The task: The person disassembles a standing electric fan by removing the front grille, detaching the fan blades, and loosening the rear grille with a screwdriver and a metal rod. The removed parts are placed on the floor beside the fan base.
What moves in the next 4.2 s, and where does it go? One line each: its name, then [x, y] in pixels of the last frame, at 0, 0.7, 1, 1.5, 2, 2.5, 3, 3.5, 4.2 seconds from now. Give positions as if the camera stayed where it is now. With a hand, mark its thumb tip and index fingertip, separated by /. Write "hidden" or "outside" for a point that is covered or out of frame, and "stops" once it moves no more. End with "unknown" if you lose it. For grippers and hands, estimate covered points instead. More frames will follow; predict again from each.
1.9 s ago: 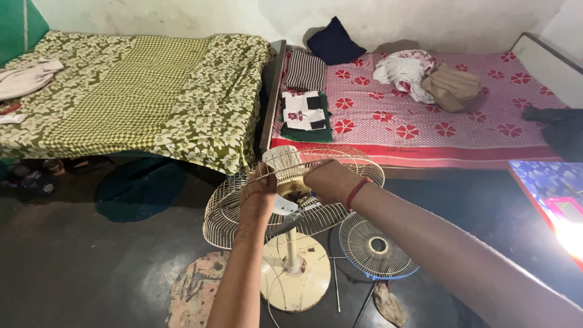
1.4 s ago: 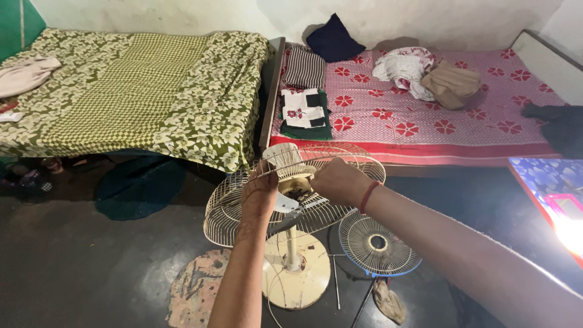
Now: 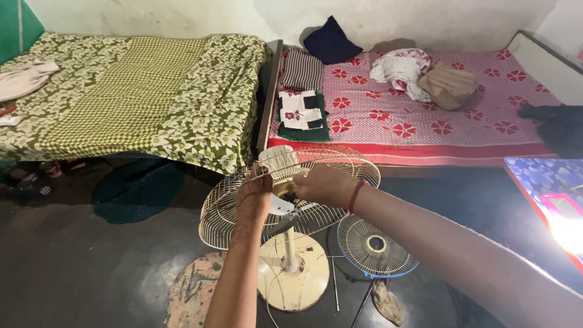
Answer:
cream pedestal fan with wire rear grille: [289, 197] [293, 194] [297, 196] [300, 195] [292, 193] stops
left hand: [267, 173]/[264, 173] [262, 186]/[264, 179] [267, 179]/[260, 176] [265, 174]/[257, 174] [244, 190]/[241, 179] [242, 187]/[238, 182] [261, 177]/[264, 169] [263, 163]/[274, 167] [259, 163]/[270, 166]
right hand: [310, 189]/[303, 185] [308, 191]/[306, 194] [310, 190]/[304, 191] [310, 192]/[306, 194] [313, 192]/[318, 193] [311, 192]/[317, 194] [307, 192]/[313, 194] [306, 190]/[311, 193] [311, 186]/[303, 188]

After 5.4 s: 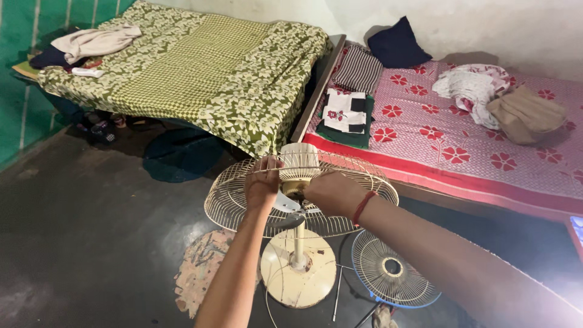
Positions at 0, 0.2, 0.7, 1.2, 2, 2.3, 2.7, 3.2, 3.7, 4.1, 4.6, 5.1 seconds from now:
left hand: [271, 158]/[281, 167] [274, 158]/[282, 166] [276, 161]/[284, 168] [277, 160]/[283, 168] [275, 161]/[282, 170] [275, 162]/[281, 170] [273, 158]/[274, 163] [274, 161]/[275, 168] [274, 167]/[277, 169] [277, 161]/[283, 174] [281, 164]/[280, 159] [280, 160]/[286, 170]
right hand: [324, 199]/[322, 199] [320, 200]/[305, 190] [322, 197]/[319, 198] [320, 201]/[322, 204] [320, 197]/[322, 184] [323, 200]/[323, 184] [324, 194]/[314, 187] [325, 200]/[334, 193] [327, 204]/[334, 191] [329, 206]/[324, 194] [327, 202]/[331, 202] [327, 204]/[335, 204]

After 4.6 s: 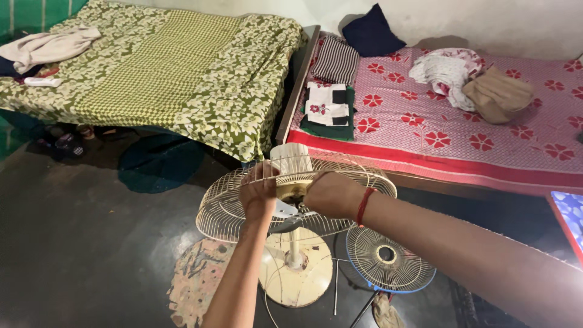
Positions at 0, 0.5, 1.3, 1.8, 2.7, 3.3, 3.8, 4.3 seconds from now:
left hand: [271, 167]/[269, 161] [268, 162]/[275, 172] [270, 162]/[274, 170] [272, 165]/[269, 164] [269, 162]/[271, 166] [269, 162]/[273, 171] [272, 171]/[269, 159] [273, 168]/[272, 157]
right hand: [322, 202]/[325, 202] [322, 205]/[330, 204] [322, 197]/[316, 192] [318, 200]/[322, 201] [320, 206]/[323, 204] [320, 203]/[334, 204] [314, 200]/[331, 205] [314, 200]/[325, 202]

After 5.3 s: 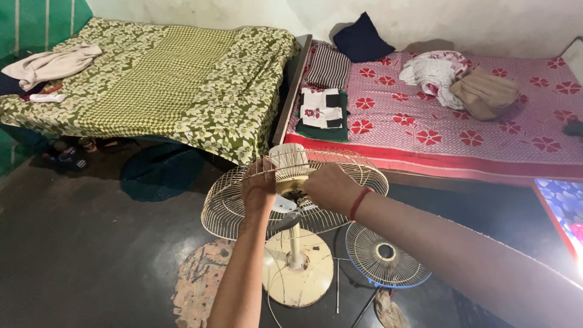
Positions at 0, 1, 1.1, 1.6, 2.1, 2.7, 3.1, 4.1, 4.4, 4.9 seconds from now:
left hand: [266, 164]/[271, 173] [266, 161]/[269, 169] [268, 161]/[270, 167] [268, 170]/[268, 169] [266, 166]/[267, 172] [271, 170]/[266, 162] [271, 170]/[265, 157] [269, 165]/[263, 161] stops
right hand: [315, 192]/[317, 192] [306, 203]/[320, 197] [316, 201]/[318, 198] [309, 191]/[307, 188] [322, 196]/[300, 186] [312, 192]/[303, 186] [316, 199]/[318, 192] [323, 191]/[304, 186] [311, 197]/[319, 196] [307, 205]/[303, 204]

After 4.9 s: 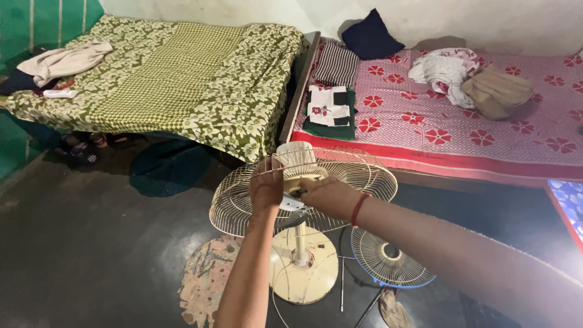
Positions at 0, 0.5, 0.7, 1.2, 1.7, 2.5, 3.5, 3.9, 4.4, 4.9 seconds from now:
left hand: [277, 163]/[272, 159] [276, 171]/[271, 158] [276, 171]/[272, 155] [274, 174]/[273, 157] [278, 171]/[272, 157] [274, 165]/[266, 160] [278, 170]/[273, 161] [276, 169]/[275, 173] [276, 165]/[276, 161] [271, 166]/[269, 160]
right hand: [314, 202]/[310, 201] [328, 190]/[326, 189] [326, 192]/[323, 190] [329, 192]/[330, 194] [328, 204]/[333, 193] [324, 202]/[322, 190] [316, 191]/[315, 188] [319, 189]/[305, 184] [330, 192]/[323, 183] [323, 201]/[332, 193]

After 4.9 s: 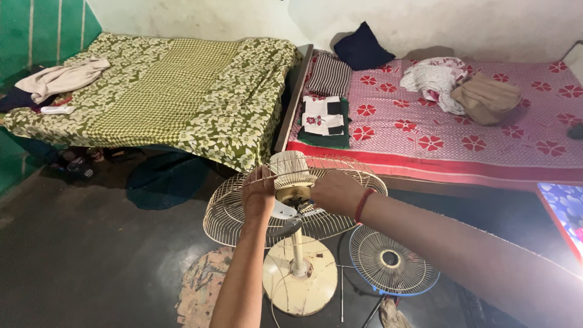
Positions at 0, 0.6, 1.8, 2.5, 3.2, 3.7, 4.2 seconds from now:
right hand: [318, 208]/[327, 200] [314, 201]/[316, 203] [318, 199]/[317, 196] [320, 206]/[324, 199] [315, 197]/[319, 199] [313, 200]/[314, 200] [306, 203]/[310, 203]

